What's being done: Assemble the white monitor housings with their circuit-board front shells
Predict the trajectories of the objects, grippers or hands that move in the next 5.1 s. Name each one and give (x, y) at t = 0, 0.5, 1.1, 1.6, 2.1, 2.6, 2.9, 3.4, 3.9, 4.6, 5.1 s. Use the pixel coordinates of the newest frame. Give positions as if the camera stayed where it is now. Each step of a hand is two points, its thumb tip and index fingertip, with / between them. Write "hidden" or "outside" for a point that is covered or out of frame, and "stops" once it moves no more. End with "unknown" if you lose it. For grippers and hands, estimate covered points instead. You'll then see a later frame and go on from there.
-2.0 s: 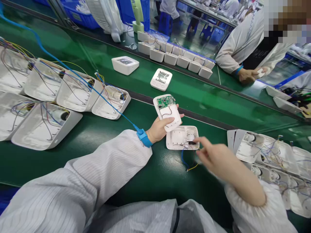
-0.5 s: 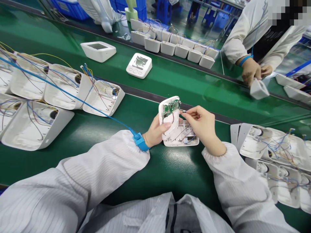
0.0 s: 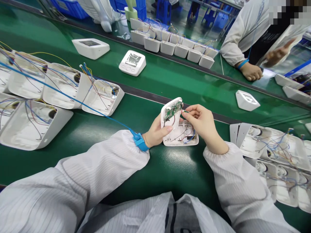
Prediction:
white front shell with circuit board and screen: (172, 116) (171, 117) (171, 118) (171, 118) (171, 118) (170, 118) (170, 118) (170, 118) (170, 118) (175, 116) (180, 117)
left hand: (173, 127)/(178, 113) (176, 126)/(179, 112) (176, 126)/(178, 112) (176, 126)/(180, 119) (177, 125)/(181, 117) (176, 126)/(181, 115) (177, 127)/(183, 119) (176, 127)/(181, 118) (176, 126)/(181, 118) (174, 124)/(179, 114) (184, 137)/(180, 108)
right hand: (182, 113)/(184, 113) (178, 118)/(179, 120) (178, 117)/(179, 119) (180, 116)/(178, 118) (179, 116)/(178, 118) (180, 117)/(178, 119) (180, 117)/(179, 119) (180, 116)/(179, 119) (180, 116)/(178, 118) (178, 118)/(182, 107) (183, 120)/(180, 126)

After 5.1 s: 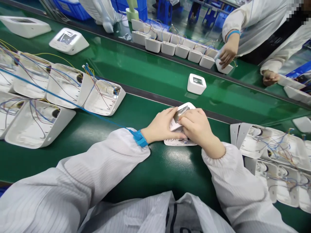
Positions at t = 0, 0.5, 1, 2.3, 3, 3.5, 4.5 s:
white front shell with circuit board and screen: (181, 116) (175, 114) (172, 113) (175, 113) (178, 115) (176, 113) (179, 117)
left hand: (184, 136)/(181, 108) (178, 136)/(181, 105) (174, 134)/(175, 103) (176, 133)/(181, 108) (179, 134)/(185, 106) (177, 132)/(182, 105) (181, 137)/(183, 106)
right hand: (183, 119)/(180, 125) (180, 125)/(178, 126) (176, 119)/(179, 120) (178, 119)/(177, 121) (178, 118)/(178, 121) (179, 118)/(178, 121) (179, 124)/(177, 125)

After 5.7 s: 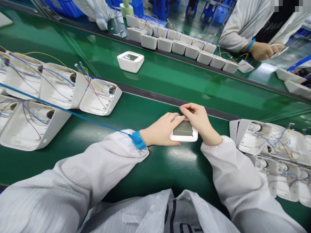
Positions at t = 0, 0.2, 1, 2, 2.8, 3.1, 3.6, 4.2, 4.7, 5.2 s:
white front shell with circuit board and screen: (183, 129) (179, 119) (177, 124) (176, 125) (169, 107) (169, 111) (169, 106) (165, 106) (167, 107) (173, 103)
white monitor housing with wires: (183, 134) (180, 124) (178, 128) (178, 128) (173, 113) (174, 116) (172, 112) (167, 111) (169, 112) (173, 106)
left hand: (180, 145)/(188, 117) (181, 133)/(182, 109) (177, 115)/(179, 117) (176, 114)/(178, 114) (179, 123)/(176, 98) (179, 123)/(178, 104) (175, 119)/(174, 102) (178, 121)/(172, 103) (179, 120)/(172, 105) (177, 117)/(167, 94)
right hand: (181, 107)/(180, 108) (181, 105)/(182, 104) (182, 105)/(182, 109) (183, 103)/(182, 108) (173, 123)/(175, 100) (172, 124)/(174, 104) (174, 120)/(175, 100) (176, 117)/(174, 103) (177, 116)/(175, 104) (179, 113)/(183, 103)

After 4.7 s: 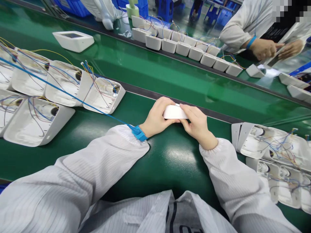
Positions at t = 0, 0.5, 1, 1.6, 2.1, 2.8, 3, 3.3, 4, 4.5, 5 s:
white front shell with circuit board and screen: (176, 109) (181, 105) (180, 105) (202, 88) (213, 68) stops
white monitor housing with wires: (176, 113) (180, 107) (176, 106) (201, 92) (212, 73) stops
left hand: (182, 121)/(176, 106) (179, 118)/(171, 95) (174, 111)/(167, 93) (180, 125)/(184, 113) (179, 126)/(182, 121) (179, 125)/(181, 120) (179, 125)/(180, 121) (179, 123)/(181, 120) (179, 124)/(181, 120) (178, 124)/(181, 121) (179, 127)/(179, 123)
right hand: (180, 118)/(178, 105) (182, 115)/(186, 104) (192, 103)/(186, 114) (208, 92)/(206, 94) (180, 111)/(179, 112) (180, 112)/(178, 112) (179, 112)/(178, 112) stops

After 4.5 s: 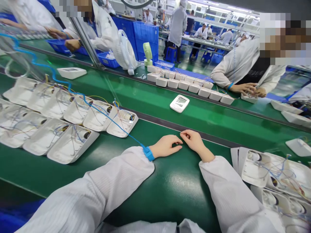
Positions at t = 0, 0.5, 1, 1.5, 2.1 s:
left hand: (181, 147)/(183, 144) (181, 150)/(182, 146) (183, 152)/(184, 147) stops

